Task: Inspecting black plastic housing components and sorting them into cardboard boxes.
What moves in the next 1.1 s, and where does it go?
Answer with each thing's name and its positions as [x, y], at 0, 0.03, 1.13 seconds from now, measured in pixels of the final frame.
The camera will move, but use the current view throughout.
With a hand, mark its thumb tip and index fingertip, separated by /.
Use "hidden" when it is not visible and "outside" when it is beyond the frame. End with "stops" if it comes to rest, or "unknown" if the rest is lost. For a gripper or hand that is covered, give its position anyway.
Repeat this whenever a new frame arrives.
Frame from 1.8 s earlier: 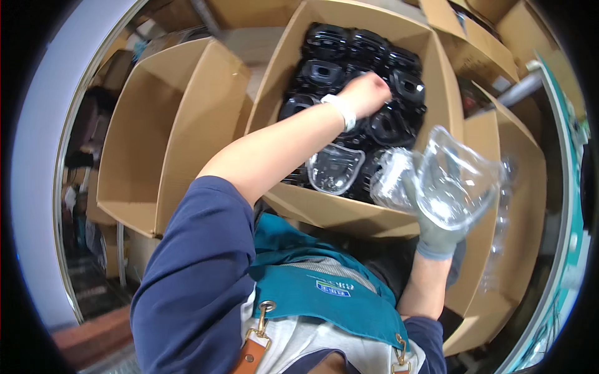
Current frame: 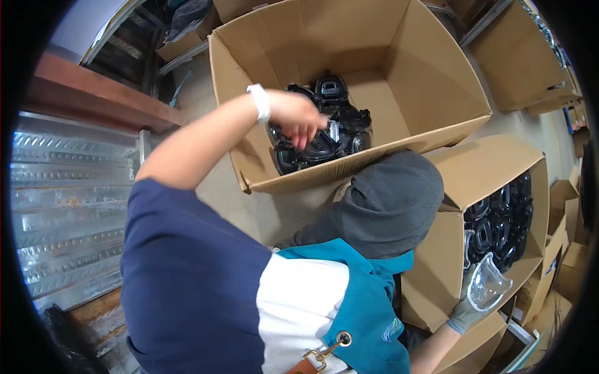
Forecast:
black plastic housing: [318, 145] [318, 145] [421, 65]
left hand: [321, 126]/[308, 135] [325, 108]/[311, 123] [392, 87]/[411, 71]
right hand: [478, 268]/[505, 271] [475, 267]/[506, 270] [470, 279]/[500, 278]

